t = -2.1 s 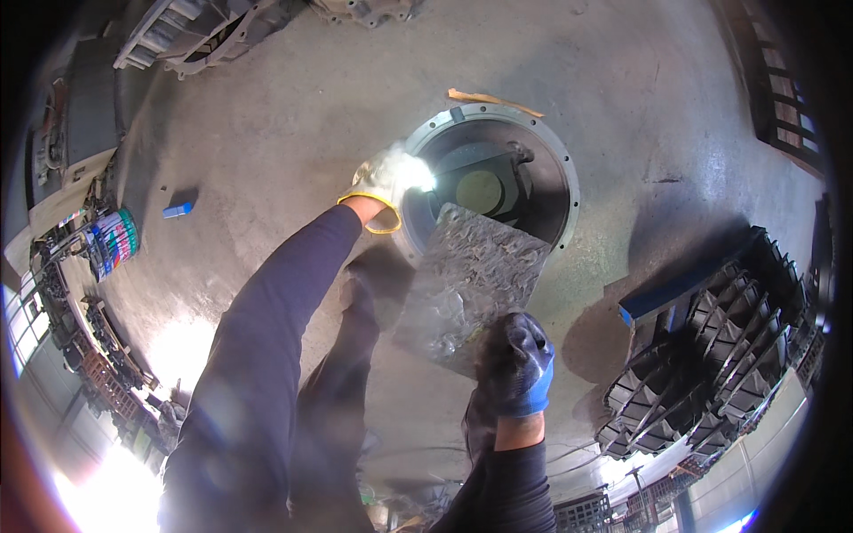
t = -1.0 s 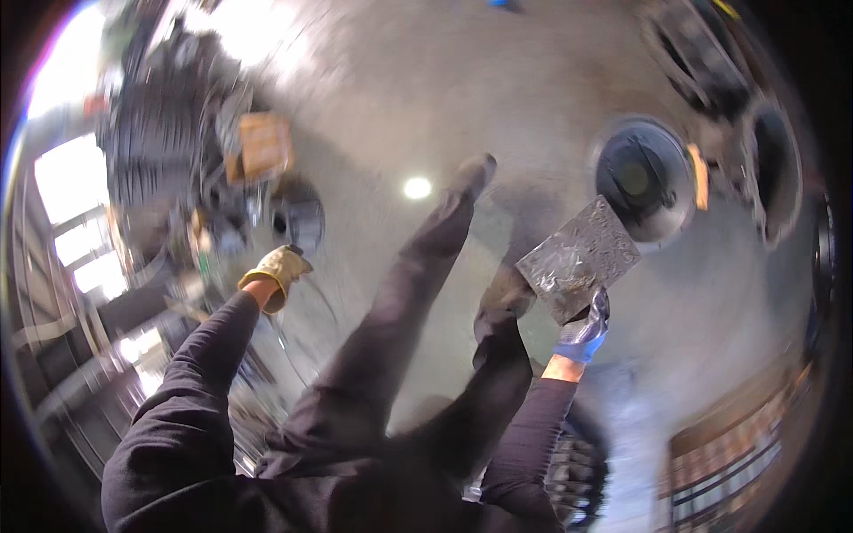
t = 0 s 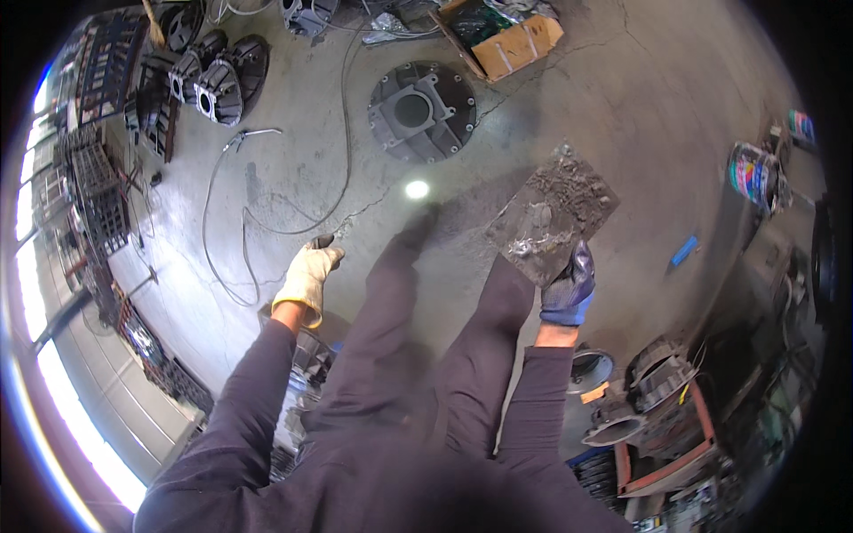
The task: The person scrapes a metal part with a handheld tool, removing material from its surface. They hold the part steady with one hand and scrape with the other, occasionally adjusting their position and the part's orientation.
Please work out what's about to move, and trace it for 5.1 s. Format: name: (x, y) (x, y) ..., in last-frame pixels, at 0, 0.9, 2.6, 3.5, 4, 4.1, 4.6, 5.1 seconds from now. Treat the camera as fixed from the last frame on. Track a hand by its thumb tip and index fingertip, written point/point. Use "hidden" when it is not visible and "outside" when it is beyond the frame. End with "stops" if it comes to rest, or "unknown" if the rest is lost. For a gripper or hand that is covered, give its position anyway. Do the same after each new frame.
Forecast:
rectangular board smeared with gray putty: (553, 216) (529, 153) (585, 70) (559, 122) (544, 117) stops
scraper blade with wrapped handle: hidden hidden hidden (580, 130) (535, 41) (508, 28) (491, 41) (481, 33)
left hand: (335, 254)/(338, 243) (395, 248)/(387, 241) (471, 61)/(467, 43) (479, 52)/(471, 52) (484, 56)/(473, 56) (480, 57)/(472, 56) (481, 57)/(475, 55) (487, 90)/(490, 79)
right hand: (580, 251)/(567, 231) (569, 159)/(553, 156) (611, 90)/(604, 81) (577, 126)/(575, 128) (544, 68)/(543, 54) (508, 52)/(505, 37) (493, 46)/(492, 41) (484, 32)/(480, 26)

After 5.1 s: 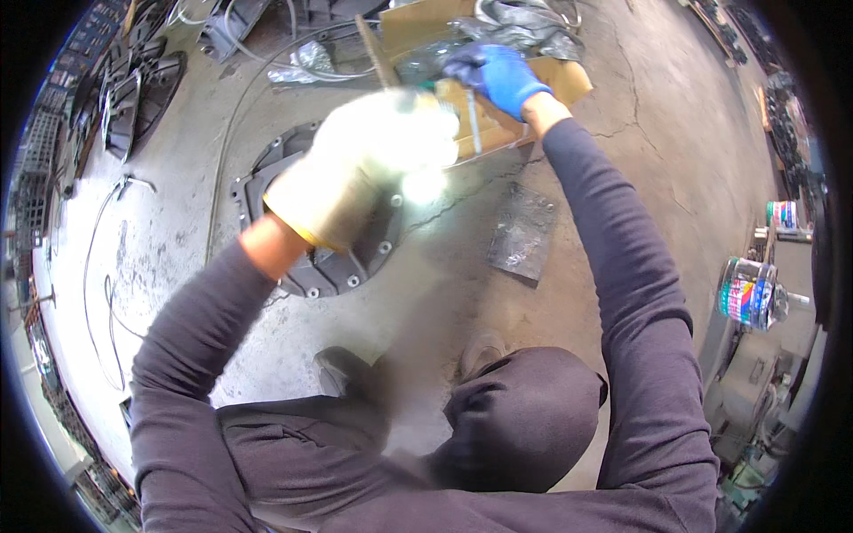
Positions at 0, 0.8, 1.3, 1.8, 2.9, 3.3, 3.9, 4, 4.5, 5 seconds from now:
scraper blade with wrapped handle: (445, 73) (339, 138) (320, 174) (321, 182) (380, 191) (388, 189) (414, 202) (416, 203) (401, 207) (397, 212)
small cardboard scrap: (444, 91) (324, 181) (263, 214) (301, 199) (294, 254) (308, 253) (305, 255) (299, 253) (301, 253) (305, 256)
left hand: (434, 162)/(446, 140) (320, 200)/(333, 195) (270, 234)/(291, 203) (317, 243)/(313, 205) (308, 275)/(304, 283) (319, 286)/(304, 276) (313, 279)/(306, 270) (312, 277)/(310, 279) (314, 272)/(311, 267) (314, 286)/(314, 276)
right hand: (450, 71)/(447, 64) (356, 153)/(350, 144) (336, 194)/(333, 177) (337, 201)/(333, 194) (406, 206)/(391, 171) (412, 203)/(403, 175) (439, 215)/(431, 191) (441, 213)/(435, 189) (427, 218)/(419, 195) (423, 222)/(413, 200)

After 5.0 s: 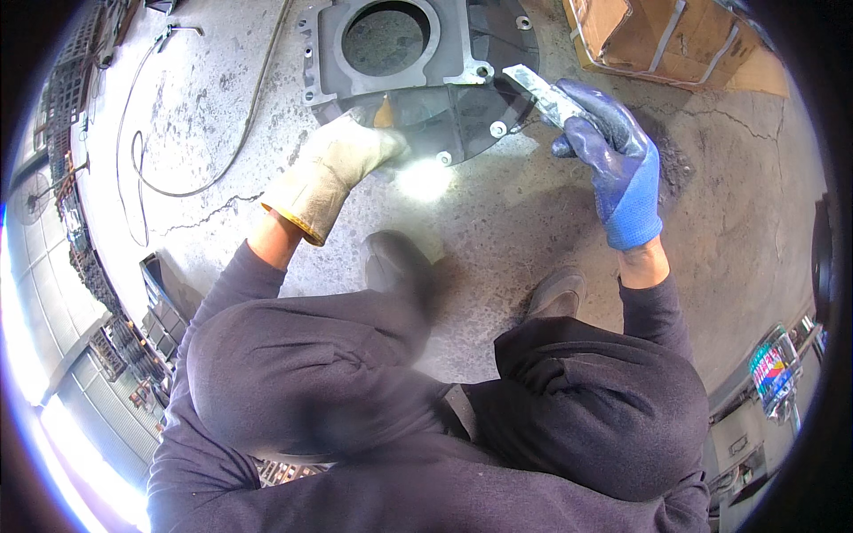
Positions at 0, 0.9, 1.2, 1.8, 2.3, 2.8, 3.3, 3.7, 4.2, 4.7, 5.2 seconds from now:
scraper blade with wrapped handle: (541, 95) (660, 215) (635, 230) (626, 227) (637, 223) (650, 214) (485, 131) (462, 123) (457, 125) (448, 143) (456, 137)
small cardboard scrap: (384, 115) (389, 106) (386, 106) (381, 103) (382, 103) (386, 103) (406, 110) (417, 104) (416, 103) (414, 112) (412, 109)
left hand: (387, 153)/(390, 141) (412, 129)/(405, 123) (411, 130)/(404, 121) (397, 137)/(405, 128) (399, 135)/(398, 127) (405, 134)/(399, 124) (426, 149)/(416, 128) (430, 154)/(441, 137) (428, 142)/(452, 125) (442, 154)/(424, 129) (449, 149)/(406, 135)
right hand: (574, 122)/(566, 88) (658, 235)/(661, 224) (637, 246)/(641, 233) (627, 242)/(628, 229) (639, 243)/(636, 230) (657, 240)/(653, 218) (521, 153)/(503, 129) (486, 135)/(471, 126) (476, 142)/(470, 124) (473, 187)/(447, 137) (471, 176)/(455, 136)

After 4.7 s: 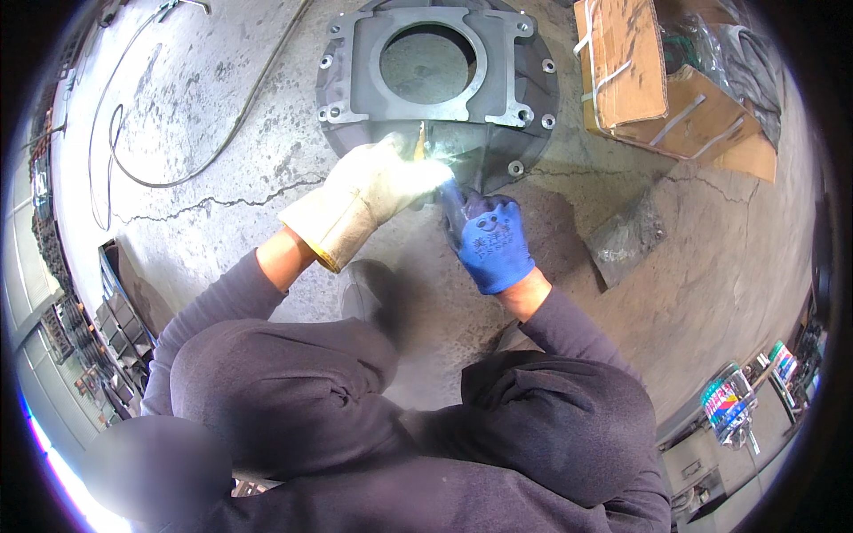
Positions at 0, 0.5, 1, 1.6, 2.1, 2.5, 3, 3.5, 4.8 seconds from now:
left hand: (443, 194)/(424, 163) (453, 191)/(406, 167) (439, 182)/(412, 174) (421, 202)/(415, 173) (433, 182)/(414, 172) (430, 188)/(408, 171) (431, 185)/(410, 170) (430, 183)/(420, 166) (414, 184)/(406, 170)
right hand: (462, 227)/(447, 176) (462, 217)/(455, 176) (455, 198)/(460, 175) (443, 210)/(444, 191) (450, 198)/(454, 174) (447, 199)/(452, 176) (448, 198)/(450, 173) (450, 197)/(453, 172) (456, 200)/(456, 172)

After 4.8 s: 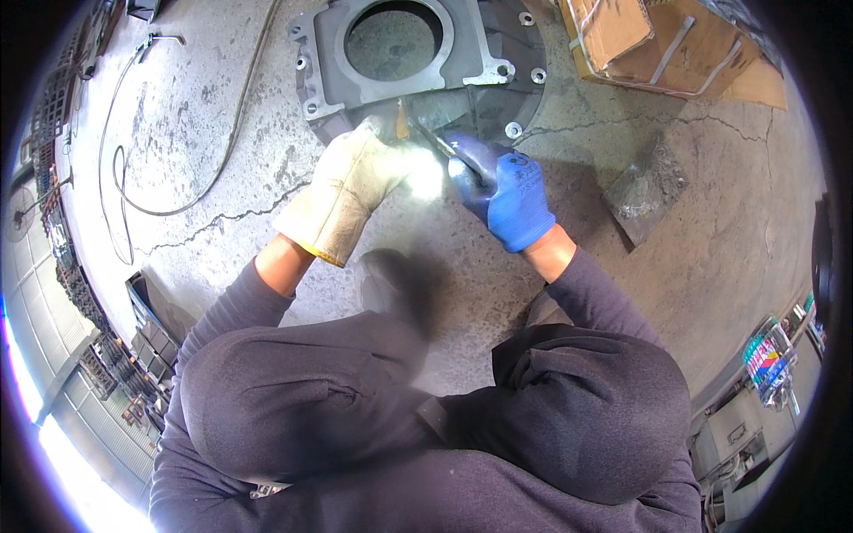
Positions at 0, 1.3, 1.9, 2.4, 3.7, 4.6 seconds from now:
right hand: (458, 175)/(453, 146) (472, 153)/(465, 128) (473, 177)/(450, 135) (463, 145)/(463, 133) (461, 148)/(454, 127) (466, 140)/(451, 118)

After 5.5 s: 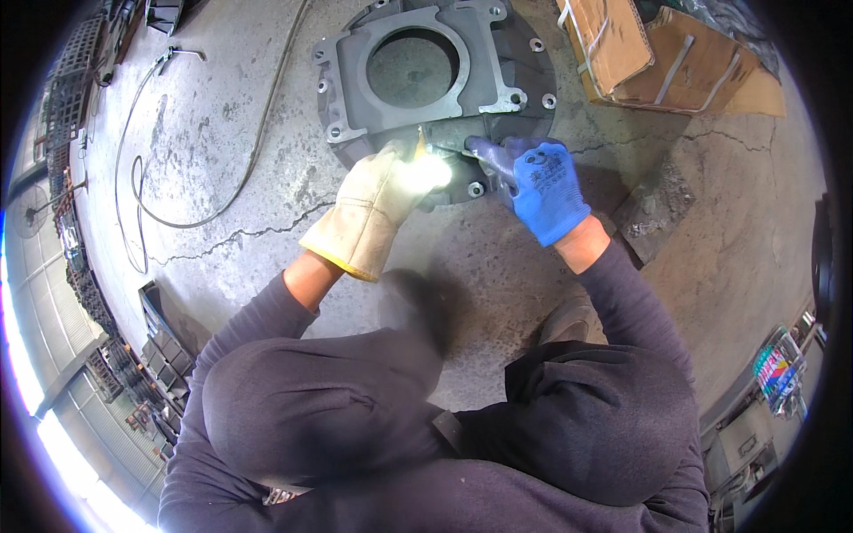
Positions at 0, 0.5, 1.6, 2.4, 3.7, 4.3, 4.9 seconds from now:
scraper blade with wrapped handle: (456, 149) (457, 146) (473, 148) (650, 226) (618, 235) (627, 236) (635, 221)
small cardboard scrap: (420, 145) (419, 144) (415, 145) (397, 143) stops
left hand: (446, 187)/(434, 175) (449, 192)/(432, 179) (433, 184)/(429, 171) (415, 163)/(413, 159) stops
right hand: (501, 176)/(466, 142) (498, 173)/(466, 140) (501, 177)/(488, 149) (649, 243)/(649, 232) (623, 249)/(622, 239) (626, 242)/(628, 233) (638, 241)/(637, 228)

